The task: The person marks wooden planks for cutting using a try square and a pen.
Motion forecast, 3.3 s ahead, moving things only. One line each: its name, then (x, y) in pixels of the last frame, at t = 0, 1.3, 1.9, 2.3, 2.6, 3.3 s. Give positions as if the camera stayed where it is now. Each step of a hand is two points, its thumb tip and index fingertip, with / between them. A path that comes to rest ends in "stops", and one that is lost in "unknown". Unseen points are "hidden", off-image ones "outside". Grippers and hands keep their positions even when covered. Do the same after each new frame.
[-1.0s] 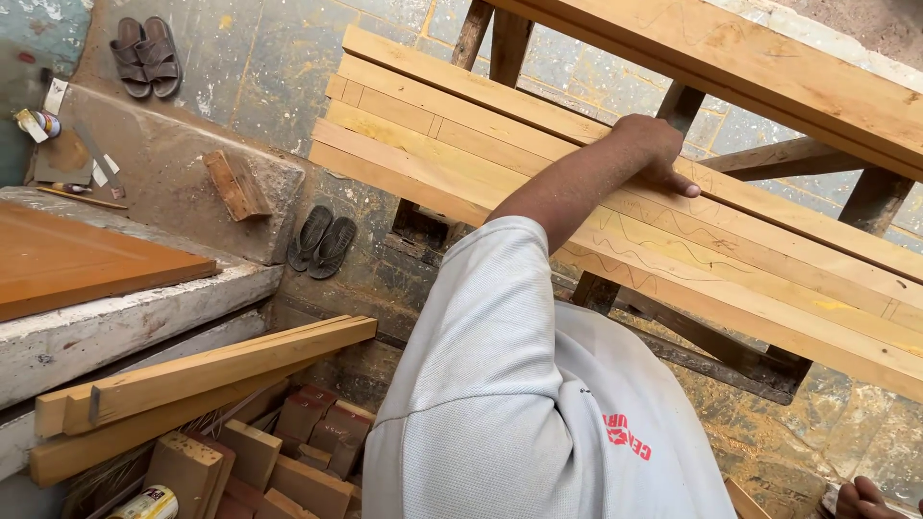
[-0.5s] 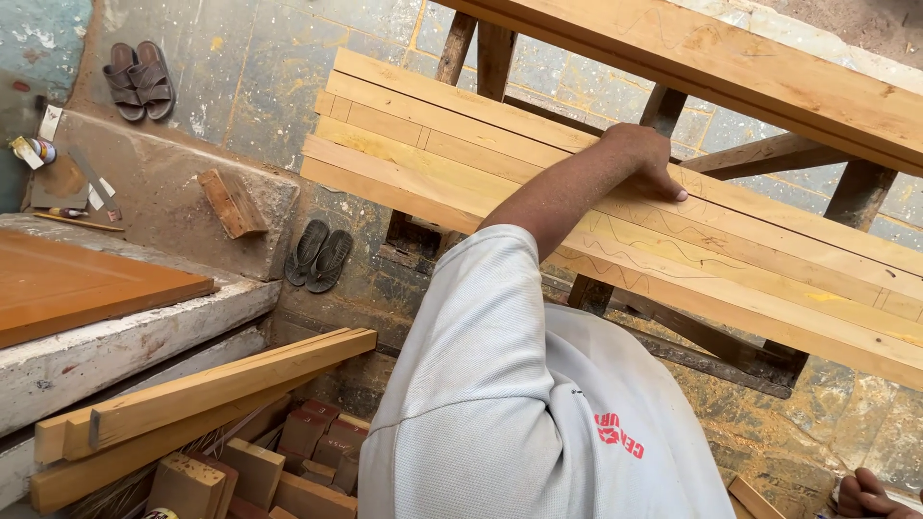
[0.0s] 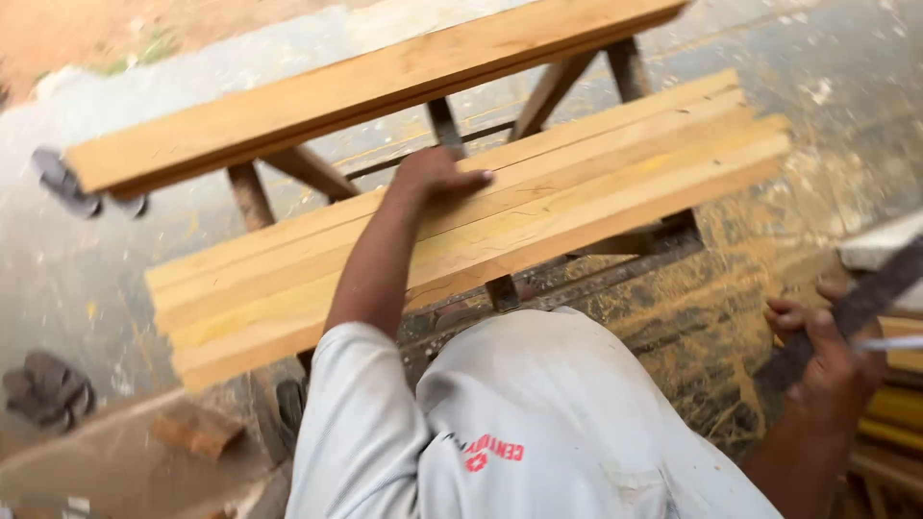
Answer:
long pale wooden plank with a dark knot: (490, 265) (490, 265) (490, 265) (490, 265) (500, 251) (480, 288)
dark metal try square: (854, 311) (806, 276) (689, 249) (700, 250) (760, 245) (763, 261)
blue and white pen: (891, 343) (845, 293) (721, 241) (730, 238) (800, 251) hidden
left hand: (495, 179)/(460, 170) (661, 455)/(681, 452) (595, 507)/(620, 484) (529, 328)/(534, 324) (478, 278)/(470, 288) (440, 307)/(448, 329)
right hand: (821, 316)/(827, 301) (783, 270)/(786, 254) (670, 229)/(673, 209) (685, 231)/(685, 212) (740, 243)/(743, 227) (757, 239)/(752, 221)

